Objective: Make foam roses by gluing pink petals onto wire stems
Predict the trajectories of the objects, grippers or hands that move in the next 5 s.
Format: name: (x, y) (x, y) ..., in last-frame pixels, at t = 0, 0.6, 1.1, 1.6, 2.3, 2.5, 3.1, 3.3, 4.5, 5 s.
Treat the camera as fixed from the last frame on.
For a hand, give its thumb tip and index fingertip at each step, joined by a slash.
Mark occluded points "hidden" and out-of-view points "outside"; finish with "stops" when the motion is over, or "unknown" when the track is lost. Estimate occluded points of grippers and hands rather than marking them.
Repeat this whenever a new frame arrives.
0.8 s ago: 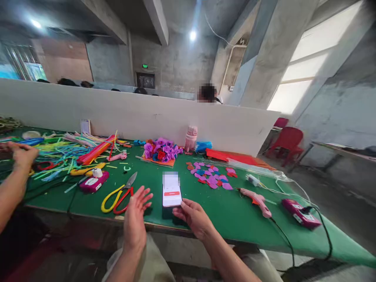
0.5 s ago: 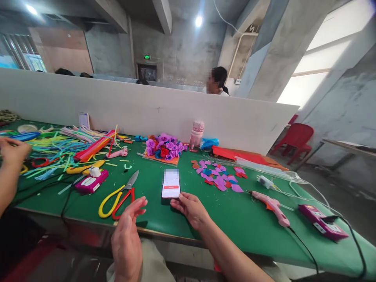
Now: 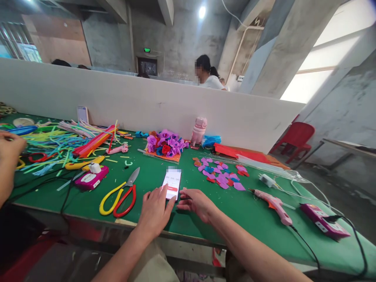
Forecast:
pink foam petal: hidden hidden hidden hidden hidden hidden hidden hidden (242, 190) (230, 226)
left hand: (173, 197)/(171, 186) (165, 193)/(162, 182) (213, 227)/(218, 221) (231, 184)/(243, 183) (215, 165)/(213, 169) (219, 171)/(216, 167) (223, 175)/(222, 175) (222, 180)/(223, 180) (244, 188)/(242, 187) (227, 183)/(228, 187)
right hand: (181, 187)/(181, 192) (183, 179)/(181, 181) (224, 174)/(219, 174) (231, 191)/(228, 172) (258, 180)/(252, 176) (276, 181)/(269, 181) (287, 185)/(278, 183) (276, 184)/(267, 184) (243, 187)/(239, 189) (231, 222)/(225, 225)

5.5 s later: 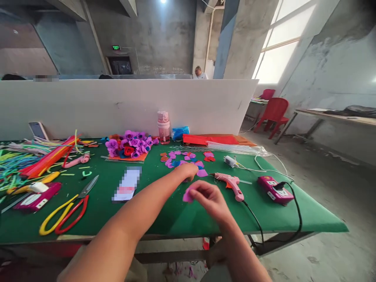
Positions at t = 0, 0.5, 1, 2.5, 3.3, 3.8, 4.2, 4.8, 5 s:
pink hot glue gun: (230, 183) (230, 183) (230, 183) (230, 183) (230, 179) (203, 187) (187, 197) (182, 199) (183, 200)
pink foam petal: (189, 195) (193, 181) (165, 193) (175, 195) (170, 200) stops
thin wire stem: hidden (186, 157) (166, 181) (174, 190) hidden hidden hidden hidden hidden
left hand: (196, 178)/(194, 176) (186, 155)/(186, 155) (167, 174)/(168, 177) (177, 192)/(175, 194) (168, 197)/(168, 200) (167, 198)/(168, 202) stops
right hand: (190, 190)/(188, 195) (195, 180)/(193, 182) (166, 188)/(167, 192) (175, 192)/(174, 195) (234, 187)/(237, 188) (205, 191)/(202, 195) (189, 205)/(190, 205) (187, 209)/(187, 211) (185, 208)/(186, 208)

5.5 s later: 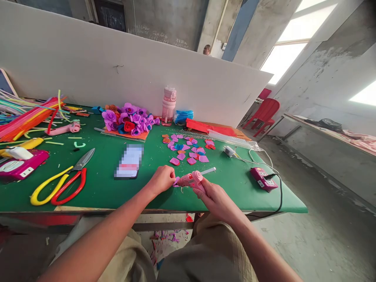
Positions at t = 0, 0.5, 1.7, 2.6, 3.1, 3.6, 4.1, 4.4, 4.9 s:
pink hot glue gun: (193, 180) (192, 180) (193, 179) (194, 178) (197, 178) (191, 179) (198, 178) (210, 176) (233, 174)
pink foam petal: (176, 183) (176, 182) (176, 181) (177, 181) (177, 182) (175, 183) (177, 181) (178, 179) (180, 174)
left hand: (171, 179)/(174, 183) (172, 179)/(174, 183) (173, 179)/(174, 183) (172, 179)/(174, 183) (172, 179)/(174, 183) (173, 179)/(174, 183) (171, 179)/(174, 183) (179, 177)/(175, 178) (180, 172)/(175, 172)
right hand: (196, 188)/(196, 191) (196, 187)/(196, 190) (198, 186)/(198, 190) (199, 185)/(198, 189) (201, 184)/(197, 185) (195, 186)/(197, 192) (202, 185)/(204, 191) (214, 179)/(213, 188) (232, 174)/(235, 185)

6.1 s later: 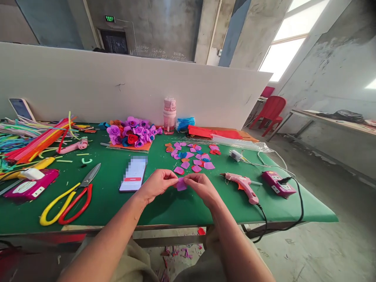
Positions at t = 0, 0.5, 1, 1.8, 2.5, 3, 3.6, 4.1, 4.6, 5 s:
pink foam petal: (181, 184) (193, 175) (192, 173) (191, 170) (191, 170) (191, 170) (190, 170) (191, 172) (190, 169) (191, 169)
right hand: (184, 179)/(182, 185) (194, 173)/(192, 176) unknown

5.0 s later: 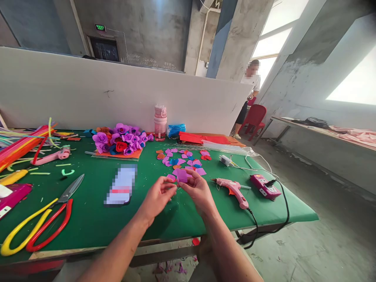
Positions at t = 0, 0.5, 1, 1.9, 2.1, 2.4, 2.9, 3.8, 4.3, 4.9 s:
pink foam petal: (182, 176) (168, 184) (167, 181) stops
thin wire stem: hidden (168, 196) (168, 202) (170, 204) (170, 204) (171, 202) (170, 202) (171, 204) (170, 201) (171, 205)
left hand: (179, 186)/(175, 184) (167, 179)/(167, 185) (162, 174)/(163, 182) (169, 181)/(167, 185) (169, 181)/(166, 187) (168, 181)/(169, 186) (166, 178)/(165, 185) (170, 182)/(169, 185) stops
right hand: (178, 183)/(181, 171) (165, 194)/(167, 182) (164, 189)/(164, 189) (166, 188)/(165, 188) (165, 187)/(165, 189) (168, 185)/(167, 188) (166, 187)/(166, 191) stops

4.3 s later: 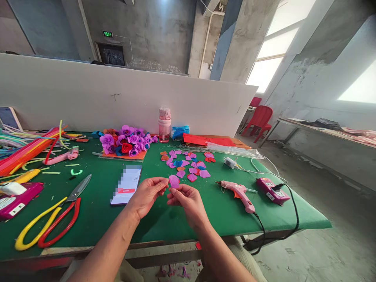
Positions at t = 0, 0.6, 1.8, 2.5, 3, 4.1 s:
pink foam petal: (174, 182) (173, 182) (169, 189) (170, 187) (173, 182) (173, 181)
left hand: (171, 181)/(171, 185) (172, 182)/(171, 184) (166, 193)/(169, 197) (161, 181)/(162, 181) (172, 187)/(172, 189) (172, 180)/(170, 186)
right hand: (171, 188)/(170, 191) (172, 189)/(169, 193) (168, 197)/(168, 202) (170, 193)/(170, 199) (171, 189)/(168, 194) (170, 189)/(173, 190)

